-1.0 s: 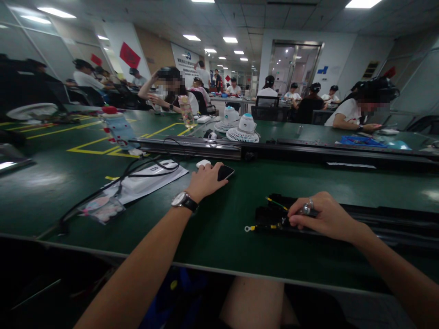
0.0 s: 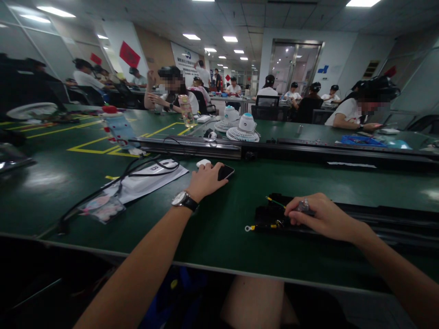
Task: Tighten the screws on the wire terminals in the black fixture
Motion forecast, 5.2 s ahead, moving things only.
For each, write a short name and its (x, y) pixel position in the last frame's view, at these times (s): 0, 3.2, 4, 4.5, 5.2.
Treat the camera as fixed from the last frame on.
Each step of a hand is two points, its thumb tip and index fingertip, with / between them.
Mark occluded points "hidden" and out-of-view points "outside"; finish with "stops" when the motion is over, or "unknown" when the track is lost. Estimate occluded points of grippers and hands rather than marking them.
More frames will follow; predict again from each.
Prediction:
small metal wrench: (285, 218) (295, 210) (294, 207) (294, 206) (295, 211)
right hand: (290, 215)/(287, 220) (294, 200)/(294, 205) (294, 199)/(293, 204) (295, 195)/(295, 201) (288, 199)/(293, 203)

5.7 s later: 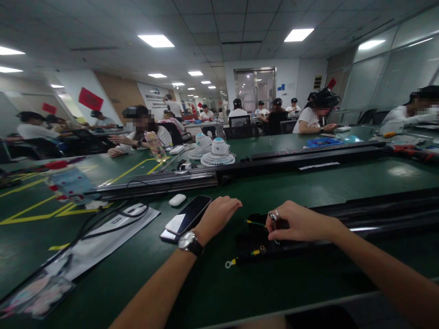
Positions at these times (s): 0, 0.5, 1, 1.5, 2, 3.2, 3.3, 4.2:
small metal wrench: (275, 239) (276, 241) (269, 239) (265, 244) stops
left hand: (239, 207)/(240, 207) (245, 212)/(248, 211) (247, 214)/(251, 213) stops

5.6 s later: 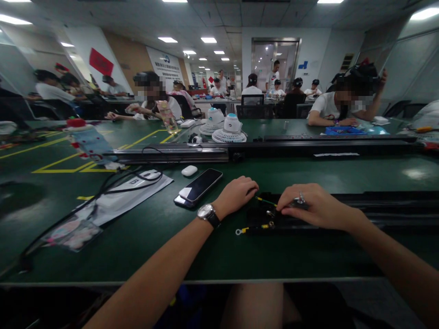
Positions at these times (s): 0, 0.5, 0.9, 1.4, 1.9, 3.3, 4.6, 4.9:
small metal wrench: (274, 214) (275, 217) (276, 216) (275, 219) (277, 216) (275, 219) (288, 197) (288, 202)
left hand: (256, 191)/(258, 191) (256, 191)/(258, 191) (256, 191)/(258, 191) (256, 192)/(258, 192) (256, 192)/(259, 192) (256, 192)/(259, 192) (275, 205)/(280, 200) (279, 209)/(283, 209)
right hand: (284, 212)/(279, 213) (280, 215)/(279, 215) (283, 213)/(280, 213) (282, 215)/(279, 216) (282, 213)/(281, 214) (280, 215)/(279, 216) (292, 182)/(291, 190) (293, 187)/(293, 194)

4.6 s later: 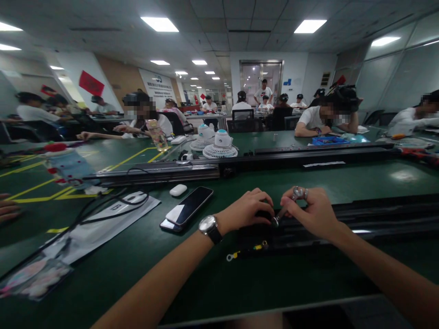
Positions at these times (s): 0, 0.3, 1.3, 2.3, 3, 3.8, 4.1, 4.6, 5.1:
small metal wrench: (280, 216) (281, 221) (266, 244) (277, 226) (268, 242) stops
left hand: (269, 224)/(274, 218) (274, 227)/(278, 227) (278, 221)/(280, 223) (268, 223)/(271, 223) (267, 221)/(274, 221) stops
right hand: (283, 200)/(283, 209) (285, 205)/(285, 212) (268, 240)/(274, 236) (280, 219)/(281, 223) (271, 239)/(274, 238) (272, 235)/(274, 235) (275, 240)/(275, 242) (275, 231)/(275, 234) (276, 231)/(275, 233)

